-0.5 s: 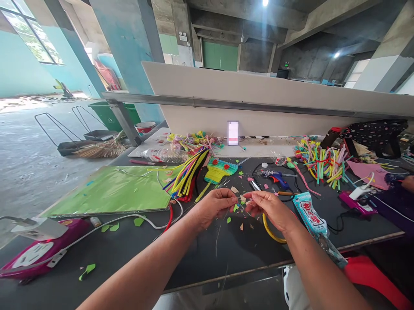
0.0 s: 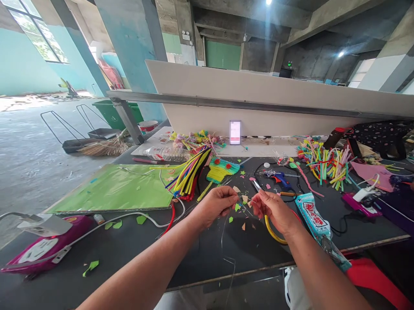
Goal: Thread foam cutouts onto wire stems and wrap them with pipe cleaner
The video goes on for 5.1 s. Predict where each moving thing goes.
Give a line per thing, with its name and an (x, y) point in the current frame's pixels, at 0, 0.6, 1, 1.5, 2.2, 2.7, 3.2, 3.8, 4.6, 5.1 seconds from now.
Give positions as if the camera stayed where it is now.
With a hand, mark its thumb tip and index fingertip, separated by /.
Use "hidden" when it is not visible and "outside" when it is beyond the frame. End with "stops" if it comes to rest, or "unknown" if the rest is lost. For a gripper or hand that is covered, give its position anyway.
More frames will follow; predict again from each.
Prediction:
bunch of thin silver wires: (241, 201) (241, 203) (241, 205) (240, 208) (234, 212) (234, 213) (235, 213) (233, 214) (239, 204) (238, 205)
left hand: (240, 197)/(236, 201) (239, 198)/(237, 202) (239, 198)/(240, 203) (241, 203)/(240, 205) (238, 196)/(237, 200) (238, 197)/(236, 201) (236, 196)/(234, 200) (231, 191)/(229, 195) (238, 196)/(238, 195) (240, 202)/(238, 206)
right hand: (259, 192)/(252, 204) (253, 200)/(252, 208) (255, 197)/(256, 207) (256, 195)/(254, 204) (236, 213)/(232, 215) (235, 211)/(233, 219) (234, 211)/(235, 218) (232, 214)/(234, 219) (237, 207)/(237, 212) (237, 207)/(237, 212)

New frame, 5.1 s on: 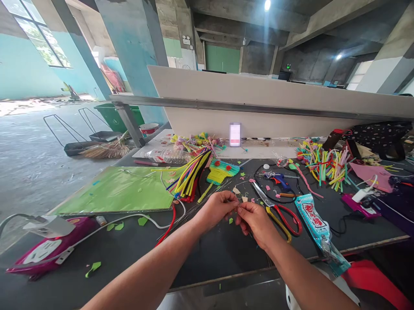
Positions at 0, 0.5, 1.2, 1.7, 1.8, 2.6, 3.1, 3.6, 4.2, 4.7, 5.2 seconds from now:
left hand: (239, 203)/(238, 207) (237, 206)/(236, 209) (237, 207)/(237, 209) (240, 206)/(239, 209) (241, 205)/(240, 208) (241, 210)/(239, 212) (240, 207)/(238, 209) (240, 209)/(237, 212) (239, 207)/(235, 208) (239, 210)/(235, 212) (241, 213)/(236, 215)
right hand: (237, 208)/(237, 213) (240, 213)/(239, 213) (245, 210)/(241, 212) (252, 208)/(243, 210) (252, 207)/(244, 209) (252, 211)/(243, 214) (250, 206)/(246, 209) (252, 206)/(248, 212) (262, 196)/(255, 191) (251, 212)/(246, 210) (253, 211)/(248, 216)

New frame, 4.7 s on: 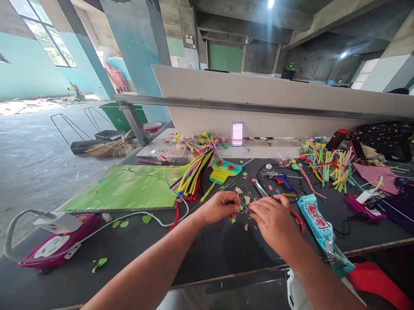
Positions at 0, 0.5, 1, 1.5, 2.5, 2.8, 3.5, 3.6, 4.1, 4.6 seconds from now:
bunch of thin silver wires: (242, 206) (245, 209) (248, 210) (249, 210) (244, 219) (246, 219) (248, 210) stops
left hand: (242, 209)/(238, 211) (244, 213)/(239, 215) (247, 218)/(241, 220) (248, 220)/(243, 222) (243, 203)/(243, 207) (244, 205)/(244, 212) (246, 203)/(247, 204) stops
right hand: (254, 212)/(249, 210) (256, 211)/(251, 216) (265, 200)/(259, 193) (259, 197)/(253, 190) (257, 196)/(252, 200) (258, 193)/(252, 197) (257, 192)/(252, 196) stops

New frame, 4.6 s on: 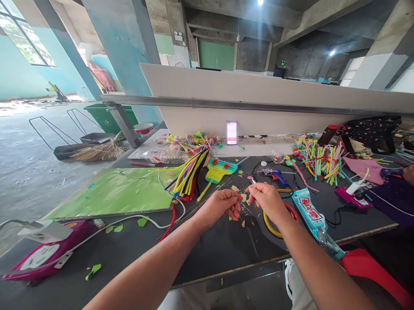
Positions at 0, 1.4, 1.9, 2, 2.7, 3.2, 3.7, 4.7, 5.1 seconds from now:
bunch of thin silver wires: (243, 207) (231, 194) (232, 194) (233, 195) (232, 199) (230, 199) (229, 203) (235, 204) (239, 207)
left hand: (240, 198)/(243, 201) (224, 183)/(229, 186) (228, 186)/(230, 185) (229, 185)/(231, 185) (228, 187)/(230, 188) (228, 188)/(229, 188) (226, 188)/(227, 188) (236, 203)/(237, 205) (241, 208)/(242, 206)
right hand: (250, 188)/(246, 193) (241, 203)/(237, 210) (242, 203)/(238, 210) (243, 204)/(239, 210) (237, 205)/(232, 209) (237, 203)/(233, 207) (237, 213)/(228, 209) (248, 192)/(242, 193) (247, 196)/(246, 206)

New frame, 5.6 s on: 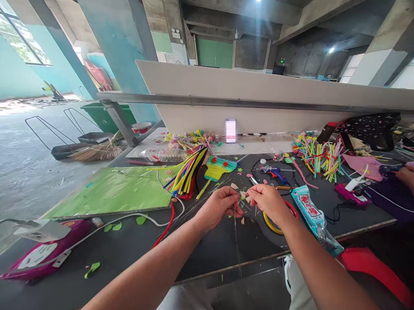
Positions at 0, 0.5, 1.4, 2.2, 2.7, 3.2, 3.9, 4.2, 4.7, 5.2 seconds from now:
left hand: (241, 196)/(239, 199) (243, 198)/(240, 202) (239, 198)/(238, 200) (241, 208)/(240, 207) (241, 208)/(240, 208) (236, 196)/(234, 197) (235, 194)/(234, 196) (237, 196)/(236, 200) (236, 201)/(238, 205) (235, 193)/(233, 197)
right hand: (249, 191)/(247, 198) (249, 195)/(248, 202) (249, 193)/(247, 199) (255, 189)/(252, 195) (253, 188)/(251, 194) (246, 193)/(243, 194) (238, 200)/(240, 201) (238, 201)/(241, 204) (236, 203)/(242, 208) (245, 198)/(243, 194)

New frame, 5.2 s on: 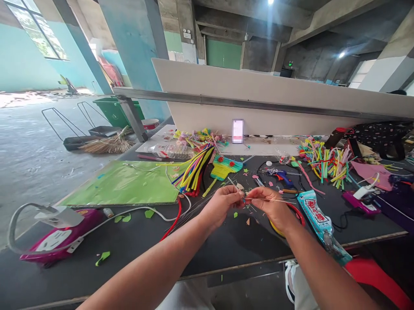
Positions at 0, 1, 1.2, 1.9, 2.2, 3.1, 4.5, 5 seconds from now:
left hand: (245, 193)/(242, 197) (239, 185)/(245, 179) (236, 181)/(241, 187) (241, 186)/(245, 188) (246, 193)/(245, 197) (235, 181)/(239, 192) (234, 184)/(239, 195) (233, 182)/(239, 191)
right hand: (254, 199)/(252, 195) (253, 193)/(252, 198) (250, 197)/(250, 200) (255, 189)/(255, 194) (251, 192)/(250, 195) (247, 200)/(245, 203) (246, 204)/(245, 207) (246, 201)/(245, 204)

